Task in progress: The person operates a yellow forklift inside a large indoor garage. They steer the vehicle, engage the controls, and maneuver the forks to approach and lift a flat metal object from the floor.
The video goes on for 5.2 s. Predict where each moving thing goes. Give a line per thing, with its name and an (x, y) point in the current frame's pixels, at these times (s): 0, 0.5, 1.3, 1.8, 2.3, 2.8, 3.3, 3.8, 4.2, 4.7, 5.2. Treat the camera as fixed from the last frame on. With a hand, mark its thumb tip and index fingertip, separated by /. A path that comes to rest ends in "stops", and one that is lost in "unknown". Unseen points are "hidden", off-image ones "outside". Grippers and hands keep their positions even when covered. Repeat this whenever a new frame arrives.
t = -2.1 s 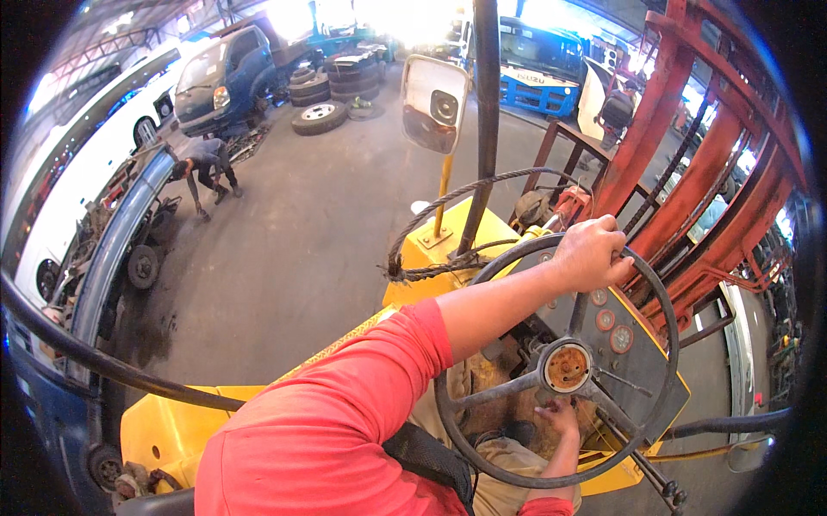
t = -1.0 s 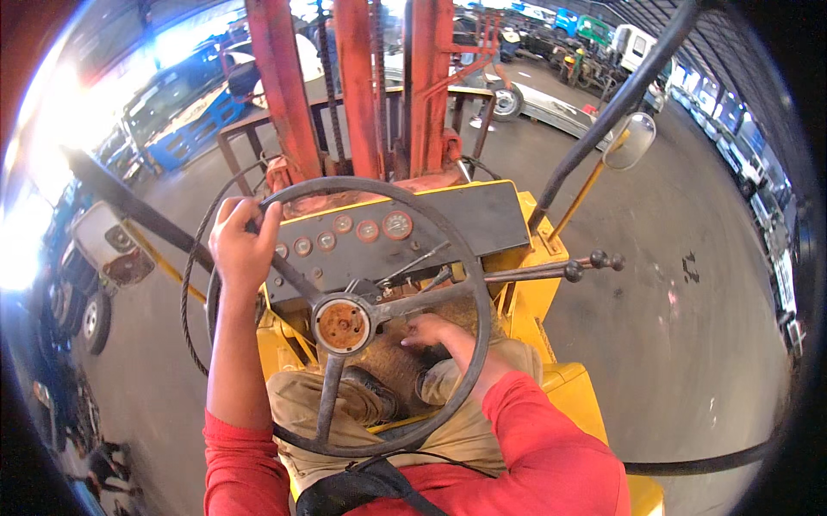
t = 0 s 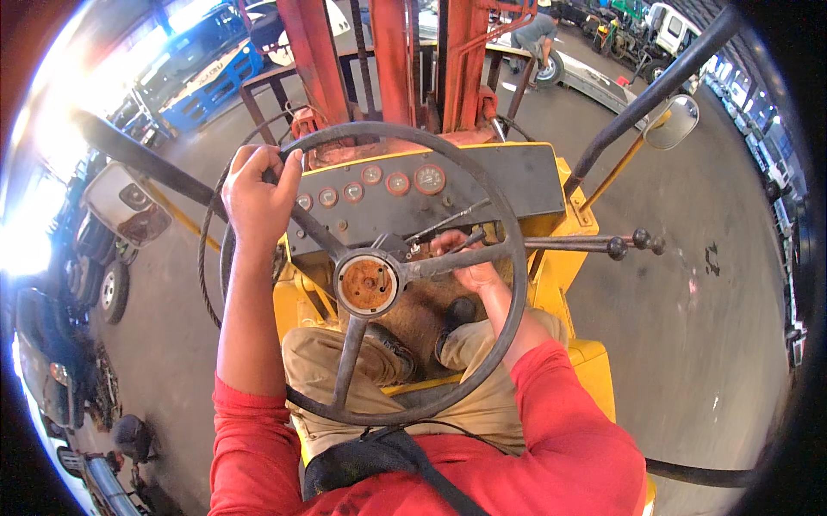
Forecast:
right hand: (461, 244)/(447, 246) (454, 257)/(434, 252) (447, 259)/(437, 259) (457, 250)/(445, 254) (454, 251)/(444, 254) (464, 245)/(445, 253) (462, 244)/(443, 254) (460, 240)/(441, 253) (472, 271)/(474, 271) (555, 258)/(543, 262) (493, 256)/(496, 251)

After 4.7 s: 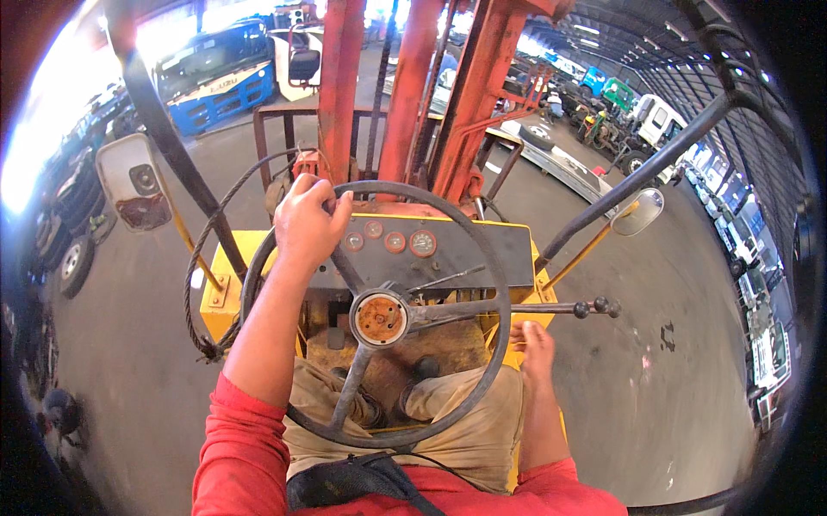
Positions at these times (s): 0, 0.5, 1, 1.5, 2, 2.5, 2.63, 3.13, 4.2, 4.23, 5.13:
black steering wheel: (380, 316) (383, 316) (380, 314) (374, 316) (364, 314) (348, 314) (351, 313) (342, 311) (337, 310) stops
short hydraulic lever with black knob: (540, 308) (540, 308) (540, 308) (540, 308) (540, 308) (540, 308) (540, 308) (540, 308) (477, 343) (478, 343) (485, 328)
hydraulic lever with black knob: (557, 306) (557, 306) (557, 306) (557, 306) (541, 308) (509, 296) (512, 296) (512, 295) (514, 313) stops
thin black gear shift lever: hidden hidden hidden (434, 294) (411, 303) stops
left hand: (347, 195)/(327, 205) (350, 195)/(331, 206) (346, 193)/(326, 204) (340, 188)/(323, 198) (383, 172)/(366, 178) (404, 188)/(388, 192) (383, 188)/(369, 190) (346, 194)/(333, 196) (290, 210)/(275, 217) stops
right hand: (527, 322)/(516, 325) (470, 317)/(472, 314) (464, 298)/(457, 296) (450, 283)/(447, 277) (578, 298)/(582, 285) (556, 243)/(557, 237) (558, 240)/(560, 234) (549, 241)/(552, 237) (507, 337)/(510, 334) (509, 334)/(512, 331) (526, 300)/(530, 299)

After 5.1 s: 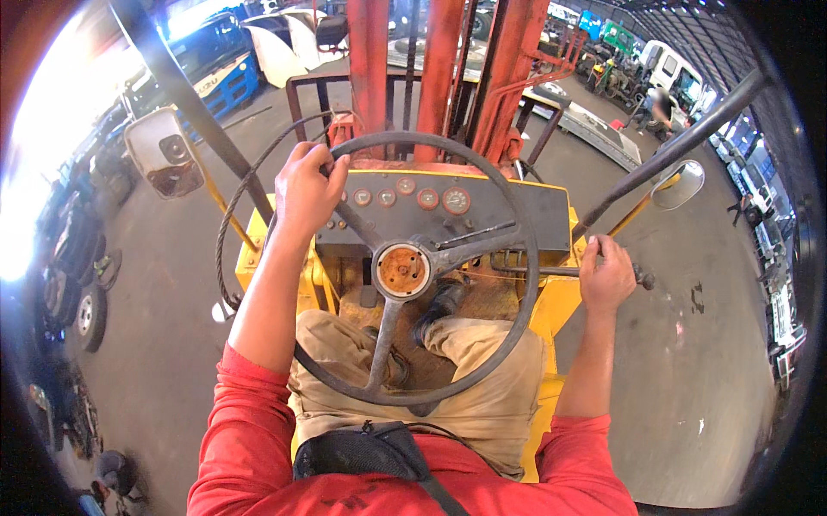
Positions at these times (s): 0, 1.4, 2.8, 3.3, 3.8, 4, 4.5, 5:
black steering wheel: (402, 270) (395, 231) (366, 226) (367, 218) (360, 230) stops
short hydraulic lever with black knob: (558, 272) (562, 253) (522, 240) stops
thin black gear shift lever: (469, 258) (469, 258) (469, 258) (451, 246) (433, 235) stops
left hand: (344, 159)/(326, 169) (391, 118)/(381, 115) (318, 138)/(303, 146) (493, 176)/(481, 174) (358, 374)/(355, 363) (364, 370)/(361, 357) (358, 364)/(358, 352) (352, 365)/(358, 354)
right hand: (594, 240)/(597, 239) (583, 213)/(590, 214) (548, 251)/(562, 237) (470, 241)/(470, 244) (426, 226)/(428, 197) (441, 224)/(446, 197) (434, 247)/(435, 255) (438, 256)/(444, 259)

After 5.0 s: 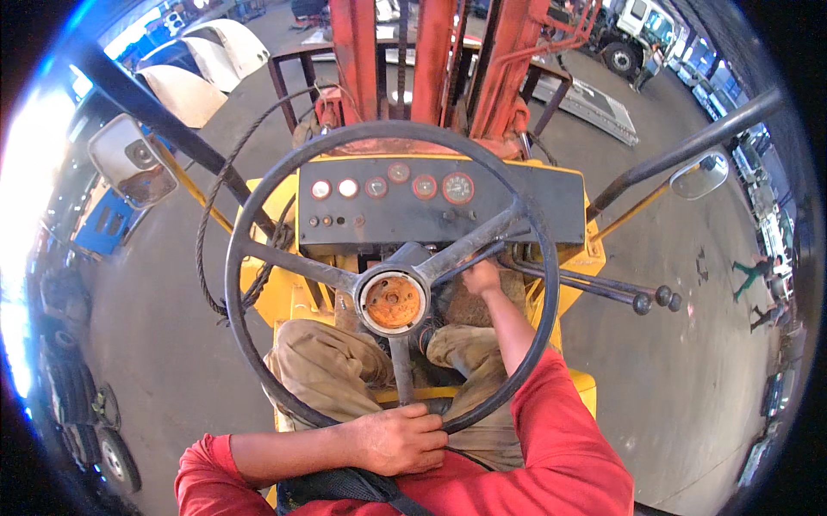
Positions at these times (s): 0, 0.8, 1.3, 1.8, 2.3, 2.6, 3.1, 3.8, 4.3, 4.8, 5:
black steering wheel: (392, 292) (376, 307) (338, 303) (374, 294) (421, 271) (430, 265) (378, 289) (380, 287) (399, 292) (395, 282) (379, 289)
short hydraulic lever with black knob: (592, 289) (592, 289) (592, 289) (592, 289) (592, 289) (592, 289) (592, 289) (592, 289) (592, 289) (533, 359) (527, 348)
left hand: (428, 468)/(431, 456) (349, 397)/(322, 404) (290, 306)/(269, 318) (441, 143)/(427, 142) (548, 176)/(538, 169) (504, 137)/(499, 131) (363, 135)/(360, 129) (432, 452)/(433, 442) (574, 246)/(561, 236) (415, 97)/(411, 93) (363, 102)/(358, 101)
right hand: (458, 267)/(462, 268) (624, 329)/(624, 321) (516, 303)/(522, 296) (470, 305)/(481, 283) (455, 302)/(462, 274) (477, 310)/(488, 285) (481, 315)/(495, 289) (465, 318)/(480, 292) (476, 327)/(488, 304) (647, 338)/(669, 316) (651, 314)/(665, 296)

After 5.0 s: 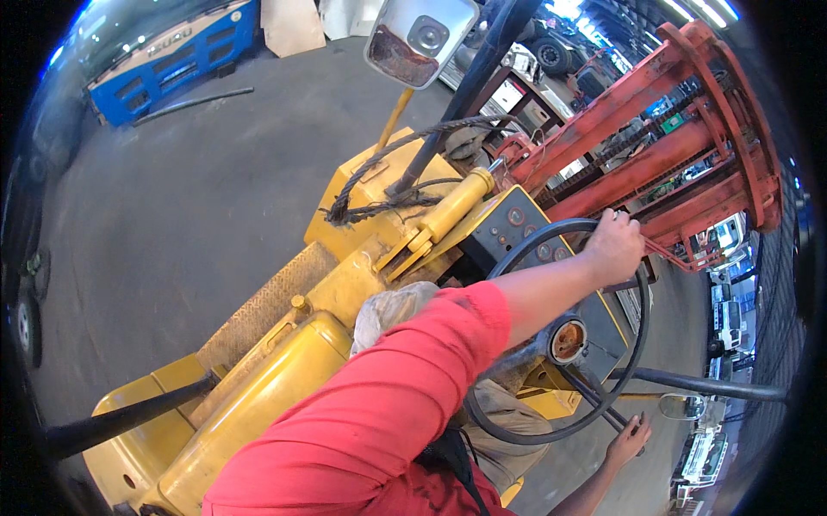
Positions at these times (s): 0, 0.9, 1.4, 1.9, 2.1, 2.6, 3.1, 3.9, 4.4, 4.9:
black steering wheel: (561, 337) (559, 340) (556, 340) (561, 342) (561, 339) (531, 341) (517, 329) (533, 330) (490, 325) (466, 311)
short hydraulic lever with black knob: (598, 404) (599, 413) (582, 405) (570, 410) (589, 408) (602, 426) stops
left hand: (636, 257)/(629, 248) (606, 252)/(597, 243) (601, 251)/(591, 242) (597, 252)/(587, 242) (595, 250)/(586, 240) (484, 375)/(473, 364) (638, 338)/(637, 326) (497, 372)/(485, 365) (580, 424)/(578, 416) (576, 227)/(559, 225)
right hand: (638, 419)/(645, 415) (708, 383)/(697, 379) (603, 432)/(605, 432) (589, 438)/(596, 431) (624, 423)/(631, 420) (516, 403)/(525, 397) (506, 387)/(519, 376) (550, 415)/(558, 410) (487, 359)/(503, 351) (478, 352)/(485, 346)

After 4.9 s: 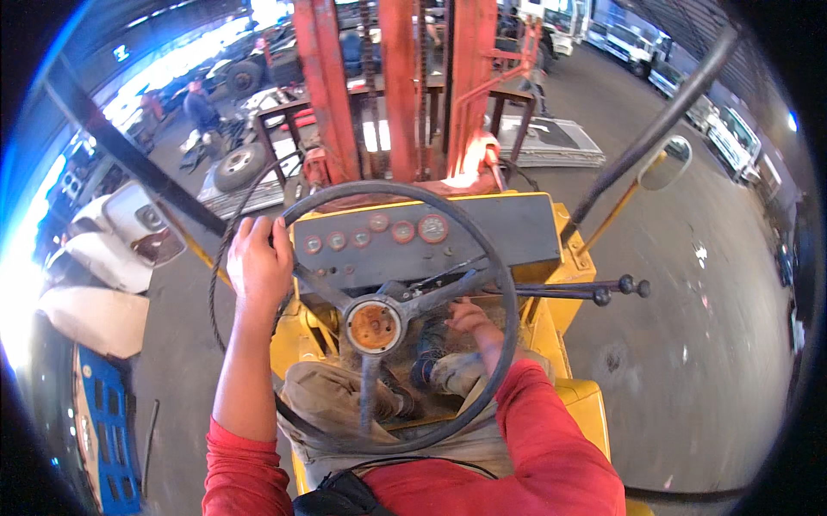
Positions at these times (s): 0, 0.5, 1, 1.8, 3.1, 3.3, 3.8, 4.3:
black steering wheel: (373, 322) (402, 310) (419, 294) (399, 306) (354, 311) stops
short hydraulic lever with black knob: (556, 294) (556, 294) (556, 294) (556, 294) (539, 297) (558, 310) stops
left hand: (284, 219)/(277, 235) (305, 208)/(298, 218) (543, 280)/(534, 272) (425, 455)/(416, 441) (606, 324)/(615, 282) (593, 347)/(609, 313) (577, 362)/(599, 328) (587, 358)/(604, 325)
right hand: (446, 322)/(449, 309) (450, 328)/(458, 313) (466, 330)/(477, 319) (449, 327)/(464, 318) (447, 340)/(440, 319) (449, 346)/(441, 326) stops

